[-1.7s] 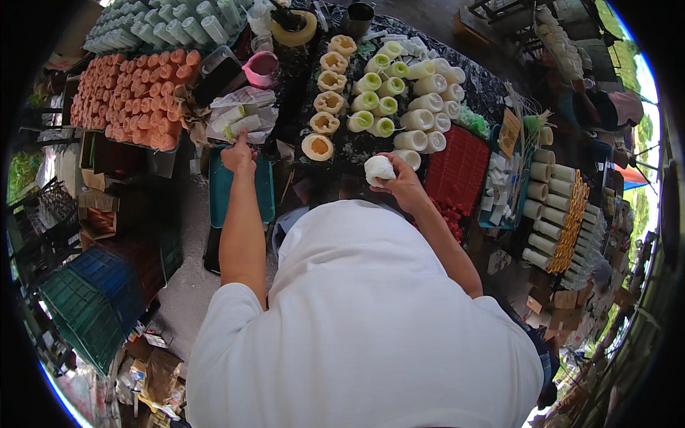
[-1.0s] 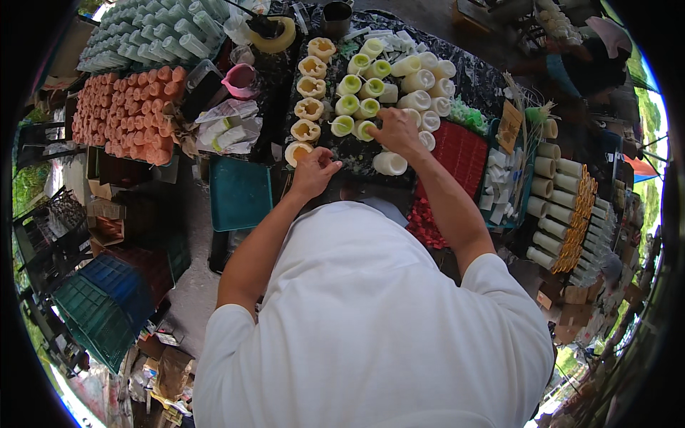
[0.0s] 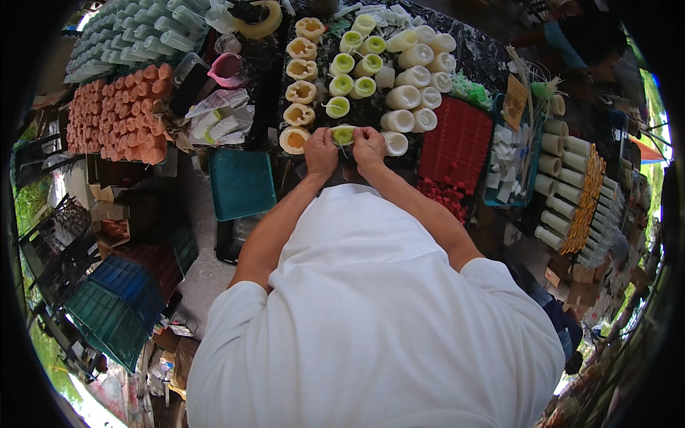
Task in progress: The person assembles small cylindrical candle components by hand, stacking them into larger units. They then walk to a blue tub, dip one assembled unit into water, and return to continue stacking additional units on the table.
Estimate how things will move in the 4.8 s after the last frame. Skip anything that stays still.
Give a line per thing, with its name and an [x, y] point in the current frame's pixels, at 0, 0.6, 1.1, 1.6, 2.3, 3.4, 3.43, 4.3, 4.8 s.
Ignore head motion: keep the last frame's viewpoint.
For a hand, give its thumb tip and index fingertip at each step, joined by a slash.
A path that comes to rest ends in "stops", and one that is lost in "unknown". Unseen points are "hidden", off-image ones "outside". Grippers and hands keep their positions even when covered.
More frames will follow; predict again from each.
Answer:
white silicone candle mold: [342, 136] [342, 141] [363, 146] [364, 141] [380, 171] [371, 150] [371, 151] [378, 155] [370, 148]
white candle with green top: [342, 134] [342, 139] [381, 119] [365, 115] [387, 129] [369, 112] [369, 113] [377, 119] [368, 119]
left hand: [329, 129]/[330, 130] [327, 133]/[327, 132] [357, 187]/[353, 114] [371, 173]/[344, 112] [383, 198]/[369, 119] [367, 181]/[356, 138] [368, 181]/[356, 140] [368, 184]/[352, 152] [373, 173]/[358, 143]
right hand: [355, 128]/[354, 134] [355, 135]/[350, 139] [384, 128]/[363, 136] [353, 182]/[383, 102] [373, 216]/[411, 114] [361, 185]/[380, 124] [360, 184]/[381, 123] [366, 183]/[388, 146] [366, 178]/[390, 144]

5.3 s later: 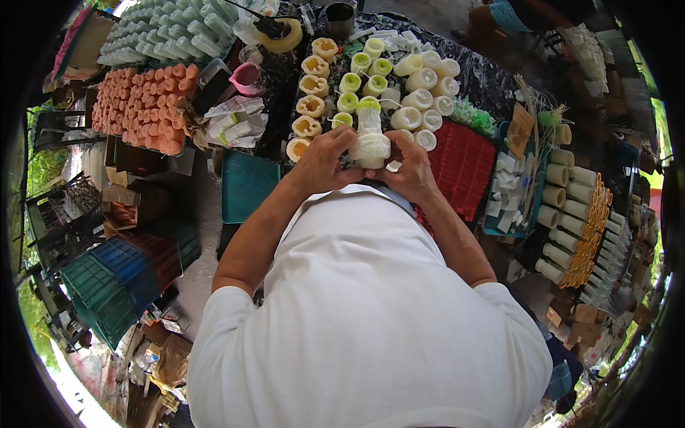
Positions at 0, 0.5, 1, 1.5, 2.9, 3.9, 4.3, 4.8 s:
white silicone candle mold: [370, 149] [369, 160] [360, 143] [352, 150] [371, 146] [359, 150] stops
white candle with green top: [368, 117] [371, 130] [356, 111] [346, 117] [278, 92] [225, 97] [229, 104] [227, 104]
left hand: [368, 171]/[355, 147] [367, 179]/[354, 162] [355, 157]/[347, 136] [342, 170]/[340, 150] [285, 91]/[296, 88] [244, 97]/[222, 108] [255, 104]/[230, 97] [270, 133]/[227, 123]
right hand: [364, 174]/[381, 144] [362, 182]/[386, 169] [353, 159]/[371, 152] [351, 165]/[363, 135] [377, 154]/[368, 132] [360, 160]/[363, 136] [359, 154]/[364, 133] [356, 159]/[361, 137]

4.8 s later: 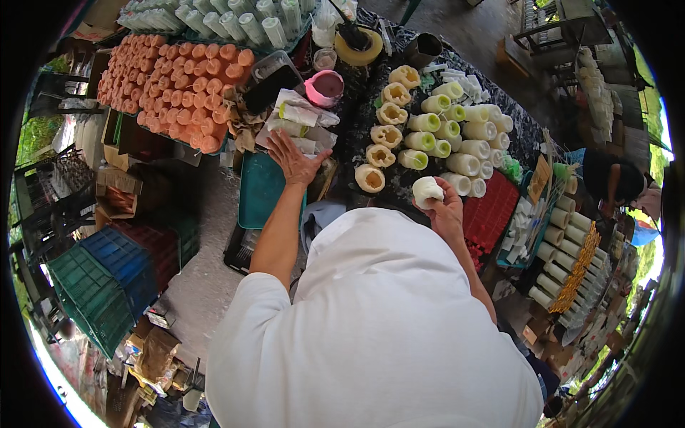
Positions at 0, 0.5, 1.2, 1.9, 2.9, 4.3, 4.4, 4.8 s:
white silicone candle mold: [427, 192] [427, 193] [437, 200] [431, 194] [437, 160] [416, 199] [415, 195] [424, 209]
white candle with green top: [299, 113] [299, 113] [299, 113] [315, 120] [322, 116] stops
pink pouring cup: [324, 88] [324, 88] [350, 71] stops
left hand: [327, 149]/[280, 128] [323, 142]/[282, 113] [352, 87]/[348, 79] [333, 135]/[305, 108] [433, 154]/[434, 150] [413, 180]/[411, 182] [414, 179]/[411, 182] [432, 195]/[440, 189]
right hand: [426, 198]/[431, 178] [426, 198]/[431, 180] [437, 206]/[444, 188] [431, 200]/[436, 182] [438, 161]/[440, 156] [416, 203]/[424, 191] [418, 206]/[423, 195] [436, 210]/[434, 200]

